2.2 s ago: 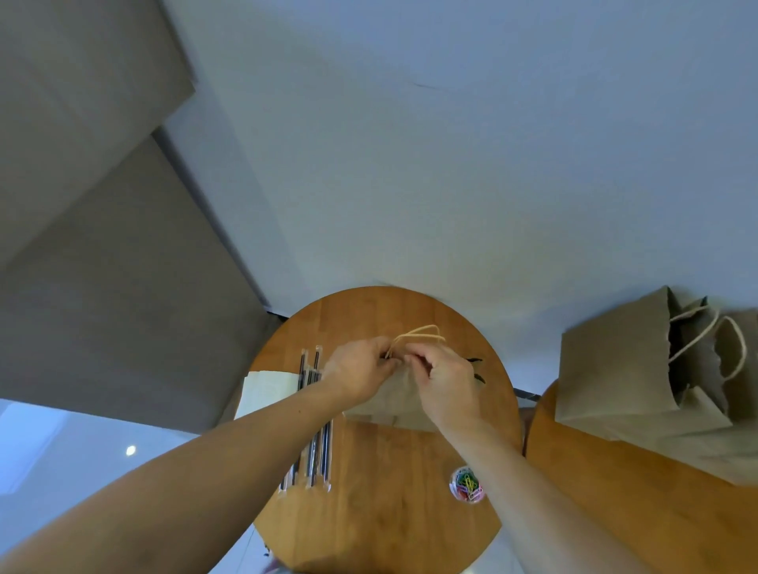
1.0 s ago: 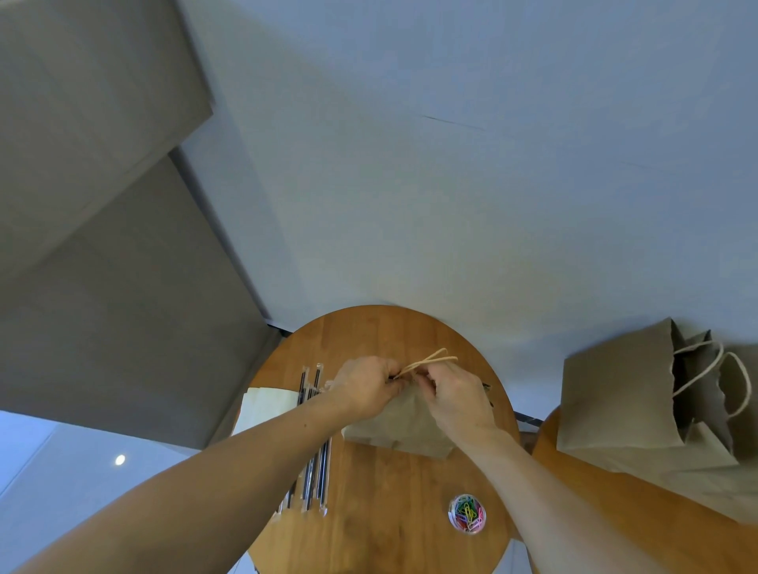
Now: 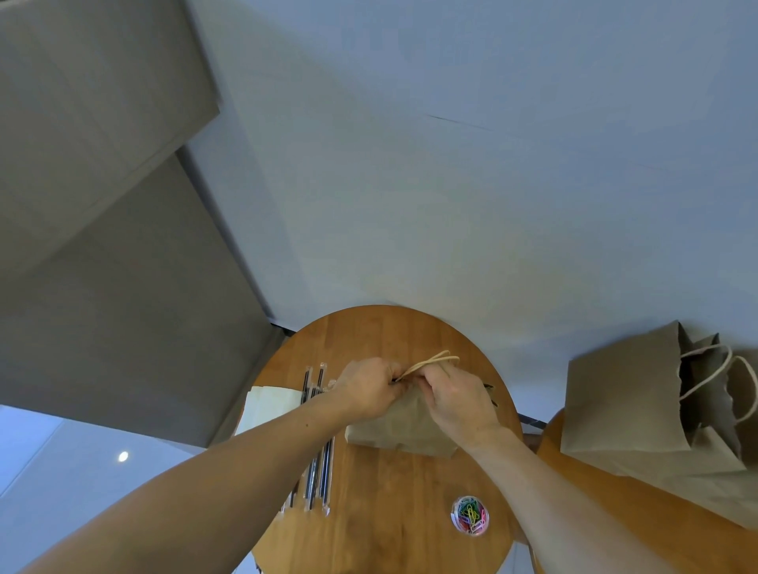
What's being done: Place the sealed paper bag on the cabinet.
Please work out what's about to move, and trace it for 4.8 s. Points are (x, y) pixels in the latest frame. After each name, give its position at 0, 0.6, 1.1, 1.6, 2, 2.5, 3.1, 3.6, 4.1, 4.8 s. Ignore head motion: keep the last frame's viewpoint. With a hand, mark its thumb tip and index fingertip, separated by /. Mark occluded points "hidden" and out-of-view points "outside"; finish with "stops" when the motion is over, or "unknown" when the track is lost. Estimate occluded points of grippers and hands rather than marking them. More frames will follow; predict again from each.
brown paper bag: (403, 423) (403, 424) (404, 425) (404, 422) (408, 423) (411, 417) (414, 421) (369, 403) (45, 362) hidden
yellow paper clip: hidden hidden hidden hidden hidden hidden (411, 393) (356, 360) outside hidden
left hand: (405, 376)/(401, 387) (404, 381)/(402, 393) (405, 376)/(402, 390) (411, 384)/(404, 387) (408, 382)/(404, 392) (384, 404)/(378, 360) (352, 405)/(356, 411) (290, 382)/(300, 378) outside unknown
right hand: (422, 385)/(417, 379) (418, 380)/(417, 378) (412, 381)/(413, 371) (416, 381)/(413, 370) (419, 383)/(415, 379) (450, 401)/(455, 397) (459, 431)/(463, 411) (432, 381)/(432, 385) (149, 243)/(135, 250) unknown

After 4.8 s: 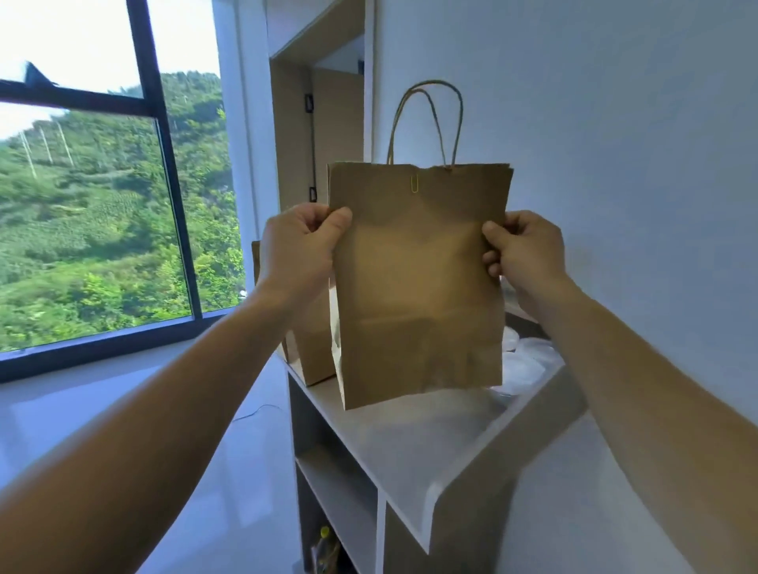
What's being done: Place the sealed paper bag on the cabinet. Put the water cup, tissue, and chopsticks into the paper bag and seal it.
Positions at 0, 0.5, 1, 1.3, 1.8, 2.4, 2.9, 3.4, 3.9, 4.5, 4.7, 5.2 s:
brown paper bag: (418, 282) (414, 315) (432, 313) (433, 314) (438, 319) stops
yellow paper clip: (415, 181) (411, 259) (429, 260) (429, 261) (433, 261) hidden hidden hidden hidden hidden hidden hidden
left hand: (346, 207)/(352, 224) (381, 285)/(383, 298) (403, 282)/(404, 297) (402, 285)/(401, 301) (419, 314)/(404, 323) (587, 409)/(563, 372) outside unknown
right hand: (490, 225)/(485, 226) (448, 271)/(445, 274) (462, 269)/(459, 269) (460, 270)/(459, 265) (447, 302)/(460, 286) (607, 410)/(629, 388) outside unknown

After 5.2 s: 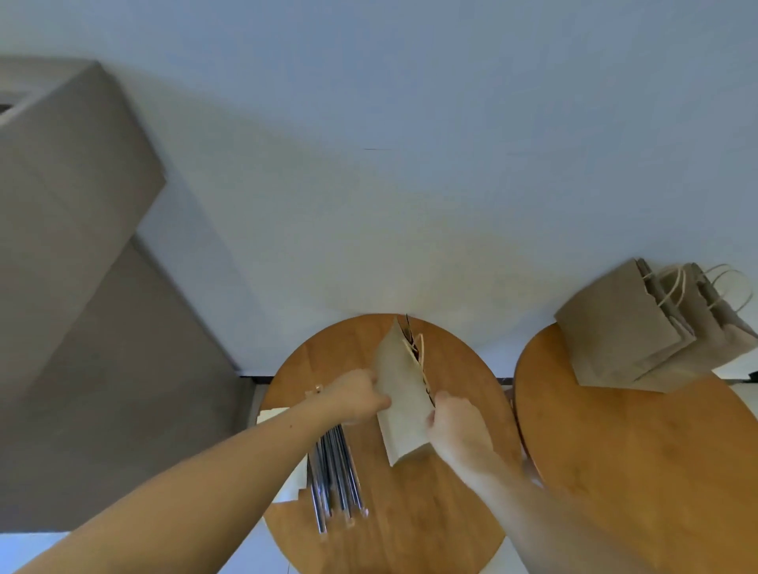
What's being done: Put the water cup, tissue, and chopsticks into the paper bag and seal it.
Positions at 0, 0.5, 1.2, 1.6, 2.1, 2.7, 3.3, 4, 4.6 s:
left hand: (390, 399)/(379, 391) (417, 404)/(391, 394) (394, 386)/(380, 398) (376, 401)/(366, 355) (311, 389)/(298, 372) (255, 471)/(240, 449) (242, 370)/(224, 350) outside outside
right hand: (438, 414)/(437, 419) (418, 385)/(432, 395) (439, 390)/(449, 387) (459, 358)/(461, 325) (339, 355)/(340, 348) (291, 472)/(300, 476) (276, 357)/(284, 371) outside outside

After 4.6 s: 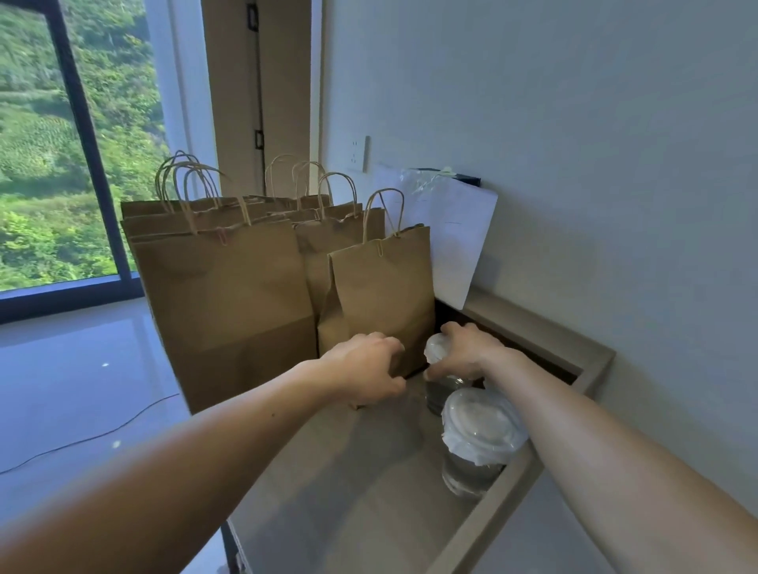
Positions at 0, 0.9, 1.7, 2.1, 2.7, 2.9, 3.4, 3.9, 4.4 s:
clear lidded water cup: (444, 373) outside outside outside outside outside outside outside outside
left hand: (403, 378)/(401, 346) (708, 437)/(679, 370) outside outside outside outside outside outside outside
right hand: (425, 378)/(442, 330) outside outside outside outside outside outside outside outside

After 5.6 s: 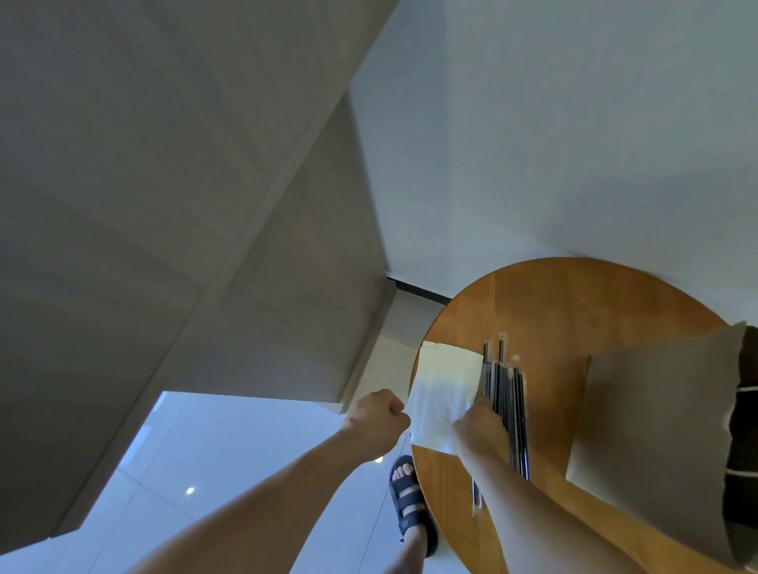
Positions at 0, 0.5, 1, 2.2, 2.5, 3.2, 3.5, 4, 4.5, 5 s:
brown paper bag: (669, 438) (669, 438) (669, 438) (669, 438) (669, 438) (669, 438) (669, 438) (706, 472) (708, 451) (720, 463)
white tissue: (447, 396) (463, 391) (454, 402) (491, 363) (579, 350) outside outside outside (698, 450) (751, 481)
wrapped black chopsticks: hidden hidden hidden (532, 377) (593, 360) outside outside outside (696, 453) (715, 464)
left hand: (398, 413)/(400, 406) (409, 415)/(409, 409) (449, 388)/(442, 382) (476, 351)/(485, 338) (586, 339)/(587, 327) outside outside (725, 431)/(702, 454) (687, 438)/(686, 466) (709, 444)/(704, 471)
right hand: (465, 417)/(470, 409) (464, 411)/(471, 413) (490, 420)/(492, 420) (523, 380)/(524, 390) (571, 360)/(572, 368) outside outside outside (674, 436)/(685, 433) (737, 427)/(732, 426)

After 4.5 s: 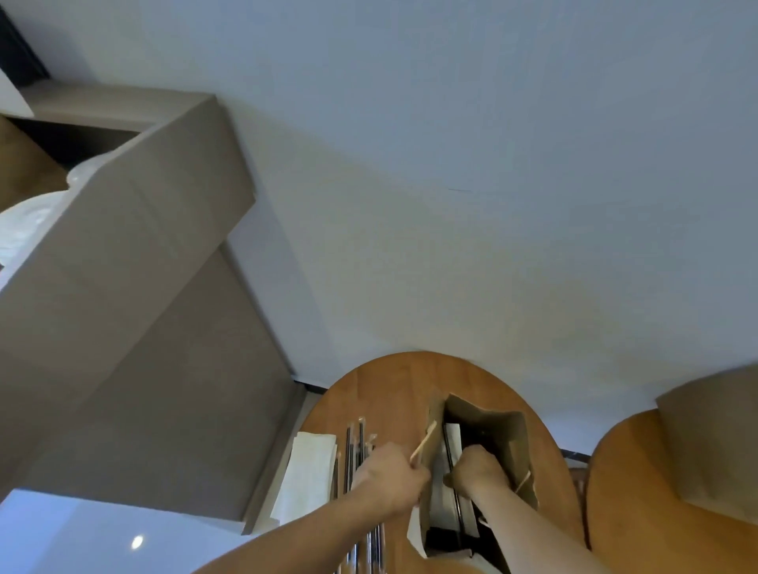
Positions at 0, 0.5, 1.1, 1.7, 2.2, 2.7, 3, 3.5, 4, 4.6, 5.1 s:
brown paper bag: (471, 483) (478, 491) (474, 487) (469, 487) (473, 488) (482, 484) (480, 478) (484, 474) (487, 472) (479, 479) (469, 482)
white tissue: (450, 479) (462, 490) (462, 490) hidden hidden hidden hidden hidden hidden hidden hidden
small paper clip: hidden hidden hidden hidden hidden hidden hidden hidden (533, 563) (500, 485) (482, 442)
left hand: (419, 465)/(419, 484) (431, 467)/(428, 486) (441, 474)/(433, 470) (517, 537)/(497, 501) (469, 458)/(463, 487) (476, 456)/(471, 480) (469, 456)/(470, 474) (467, 460)/(473, 471) (471, 458)/(476, 464) (474, 451)/(471, 472) (472, 441)/(471, 453)
right hand: (450, 475)/(453, 471) (470, 458)/(466, 457) (515, 449)/(533, 451) (516, 440)/(468, 471) (513, 457)/(499, 426) (543, 454)/(541, 432) (546, 537)/(539, 542) (533, 556)/(540, 558) (535, 560)/(541, 565) (498, 494)/(490, 480) (487, 442)/(475, 439)

